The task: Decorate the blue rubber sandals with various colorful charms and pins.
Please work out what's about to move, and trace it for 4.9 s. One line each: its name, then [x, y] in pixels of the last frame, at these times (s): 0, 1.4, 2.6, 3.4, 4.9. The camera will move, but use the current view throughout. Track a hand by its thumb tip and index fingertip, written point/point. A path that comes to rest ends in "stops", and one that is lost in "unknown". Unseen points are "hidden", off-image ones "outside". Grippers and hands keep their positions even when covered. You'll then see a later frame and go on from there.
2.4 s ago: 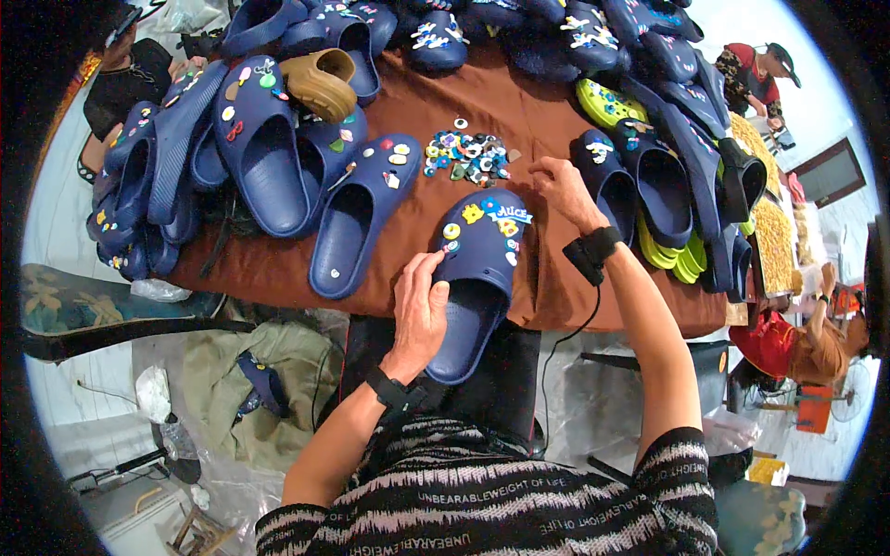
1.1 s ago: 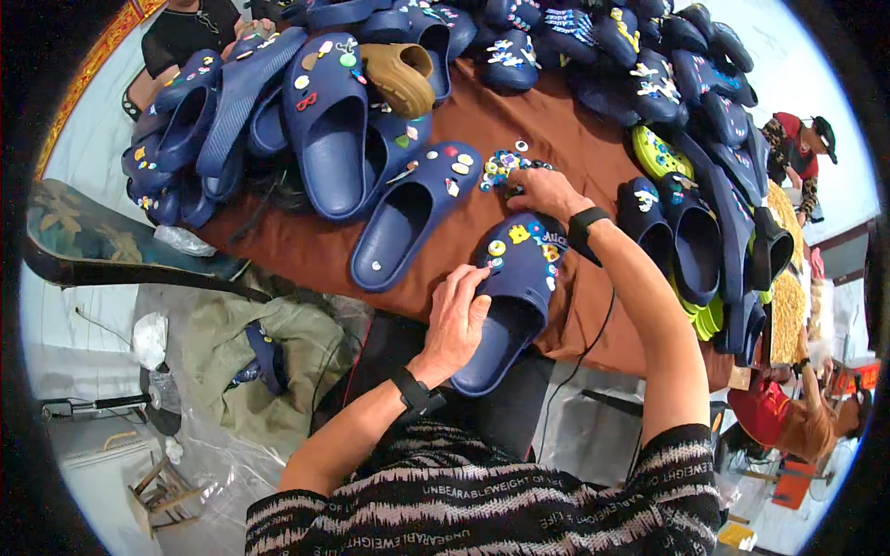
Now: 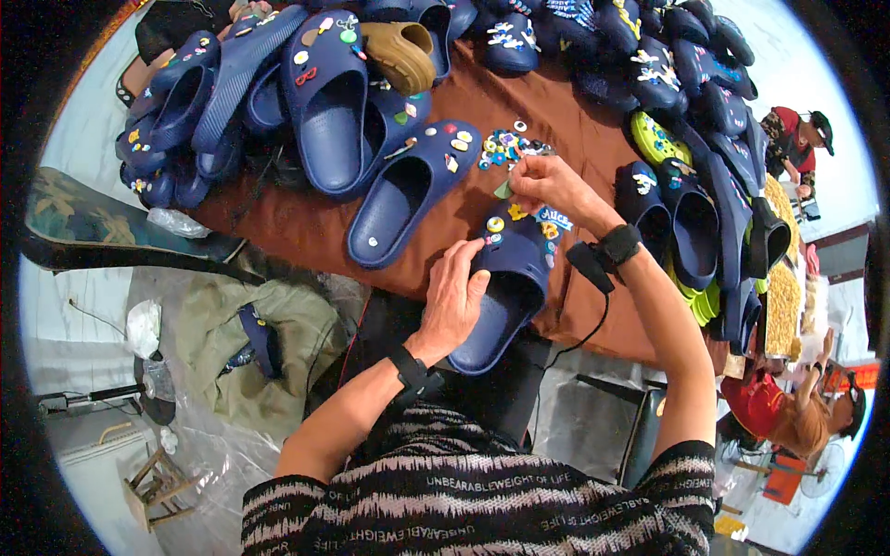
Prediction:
pale green charm: [502, 190] hidden [498, 236] [498, 236] hidden
left hand: [487, 273]/[479, 243] [488, 272]/[483, 241] [491, 281]/[486, 240] [476, 273]/[486, 239] [472, 274]/[476, 261]
right hand: [509, 179]/[514, 187] [506, 288]/[496, 246] [516, 308]/[551, 256] [501, 314]/[546, 278] [610, 182]/[582, 181]

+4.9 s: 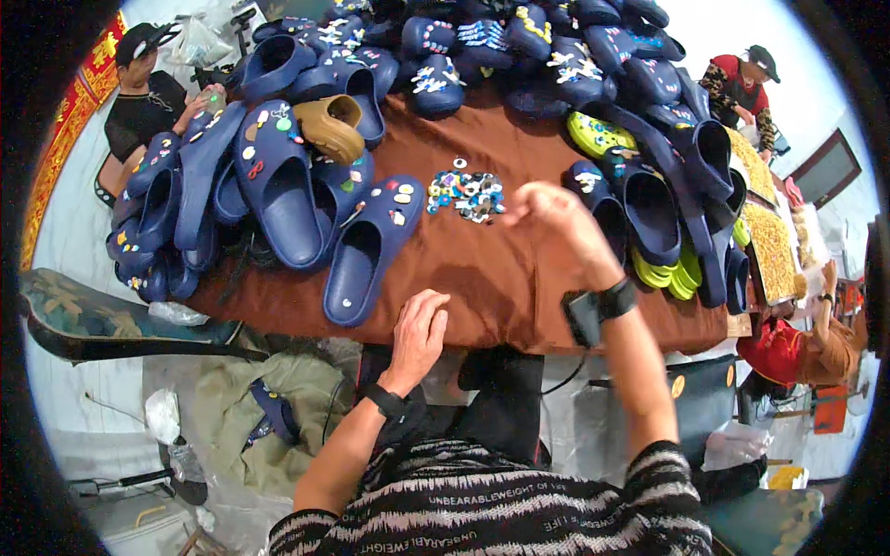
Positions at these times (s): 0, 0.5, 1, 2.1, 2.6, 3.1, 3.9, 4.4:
navy clog with red and white charms: [371, 246] [371, 246] [372, 249] [432, 276] [431, 269] [435, 266] [437, 265] hidden
left hand: [442, 314]/[444, 301] [403, 331]/[407, 317] [336, 318]/[336, 301] [449, 353]/[418, 308] [448, 306]/[454, 280] [451, 315]/[460, 285] [466, 306]/[465, 261] unknown
right hand: [534, 196]/[510, 204] [463, 240]/[441, 255] [478, 264]/[461, 311] [474, 283]/[466, 293] [464, 210]/[467, 210] [441, 208]/[459, 195] [461, 212]/[456, 203] [456, 211]/[455, 199]

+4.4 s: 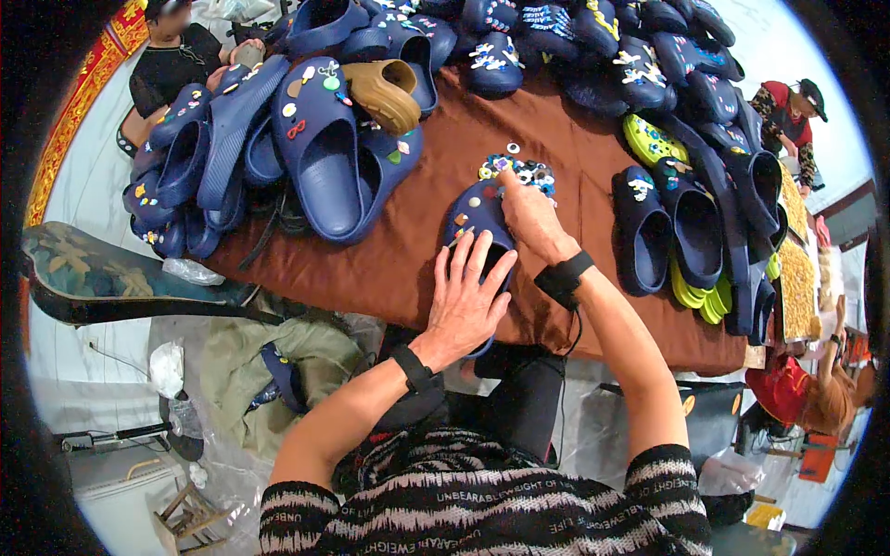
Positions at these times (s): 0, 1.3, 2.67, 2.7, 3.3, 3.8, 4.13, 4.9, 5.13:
right hand: [503, 197]/[503, 183] [503, 190]/[504, 205] [522, 173]/[523, 196] [517, 175]/[521, 196] [500, 194]/[504, 215] [517, 197]/[518, 216] [486, 217]/[511, 239] [547, 186]/[541, 195] [519, 185]/[518, 180]

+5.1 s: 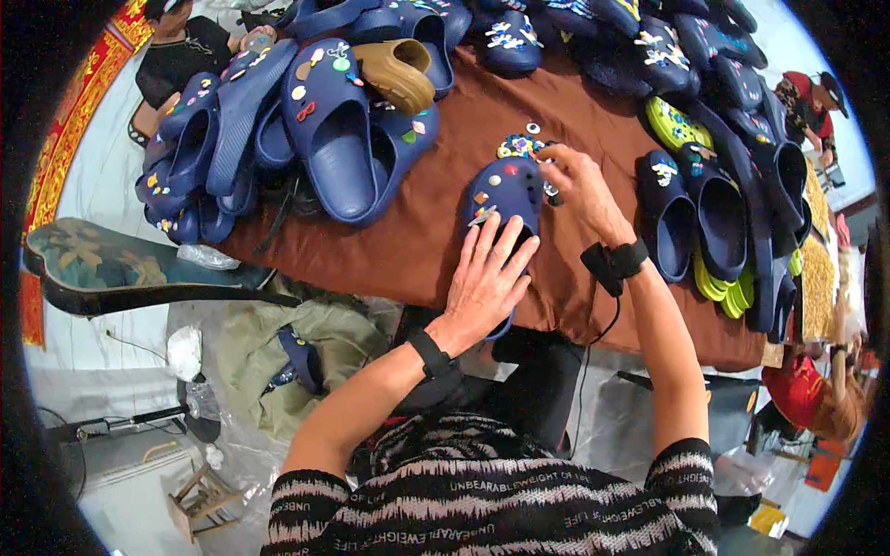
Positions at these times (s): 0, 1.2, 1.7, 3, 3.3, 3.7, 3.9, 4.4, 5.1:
navy clog with red and white charms: [501, 227] [522, 231] [518, 230] [513, 239] [516, 229] [517, 234] [513, 230] [510, 235] [517, 234]
left hand: [523, 277]/[533, 238] [534, 283]/[552, 255] [530, 278]/[543, 229] stops
right hand: [544, 166]/[542, 161] [516, 157]/[526, 168] [570, 144]/[582, 152] [502, 174]/[505, 174] [530, 148]/[530, 141] [530, 177]/[537, 172] [528, 171]/[534, 168] [521, 167]/[526, 168] [536, 170]/[541, 166]

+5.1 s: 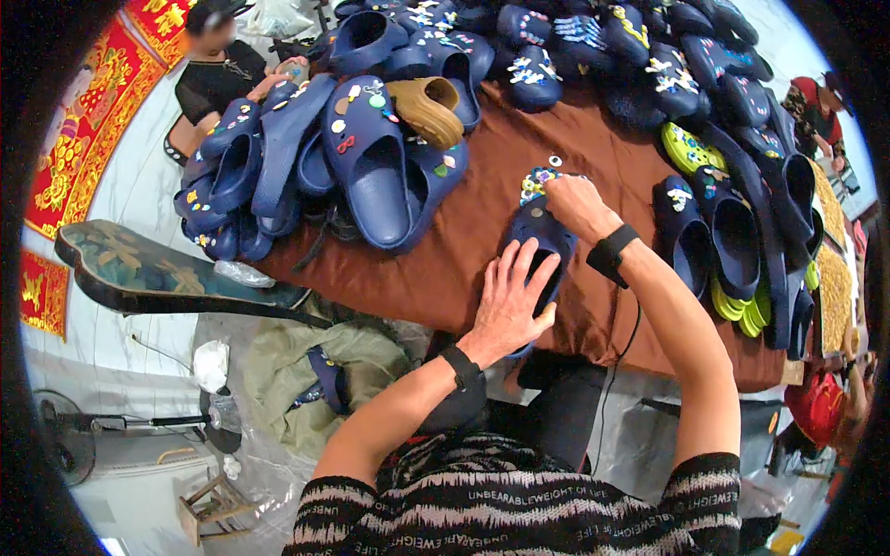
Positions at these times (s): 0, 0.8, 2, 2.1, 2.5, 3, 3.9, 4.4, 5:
left hand: [547, 305]/[552, 255] [522, 308]/[513, 245] [534, 308]/[521, 247] stops
right hand: [551, 200]/[556, 196] [592, 211]/[596, 206] [568, 194]/[573, 183] [562, 193]/[563, 182] [533, 181]/[533, 167] [577, 233]/[597, 206] [557, 166]/[560, 163] [576, 171]/[576, 168] [561, 207]/[564, 201]

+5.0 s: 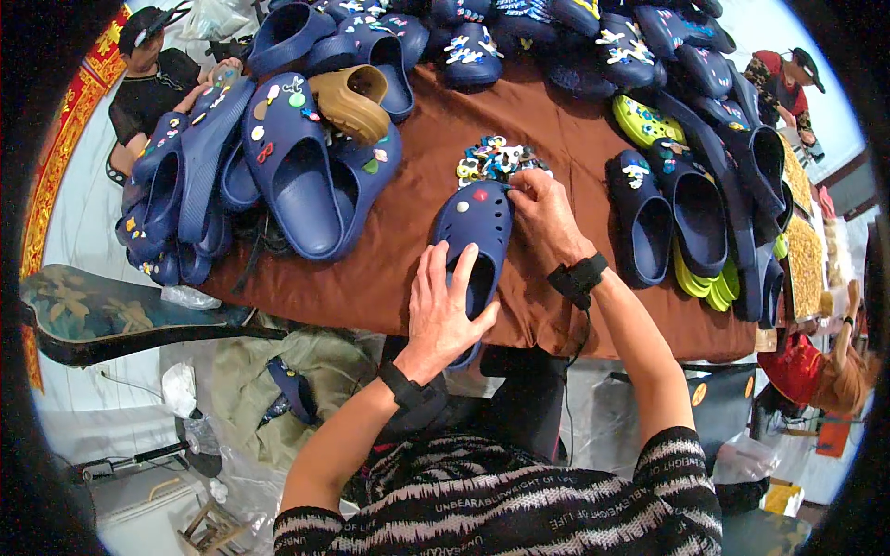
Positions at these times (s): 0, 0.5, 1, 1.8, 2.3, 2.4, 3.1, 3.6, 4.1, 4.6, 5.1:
right hand: [511, 192]/[514, 186] [513, 213]/[504, 206] [505, 209]/[501, 201] [534, 174]/[535, 172] [526, 178]/[533, 169] [526, 175]/[535, 165] [509, 217]/[505, 210] [509, 206]/[503, 196] [511, 219]/[511, 211] [508, 217]/[507, 211] [512, 230]/[506, 224]

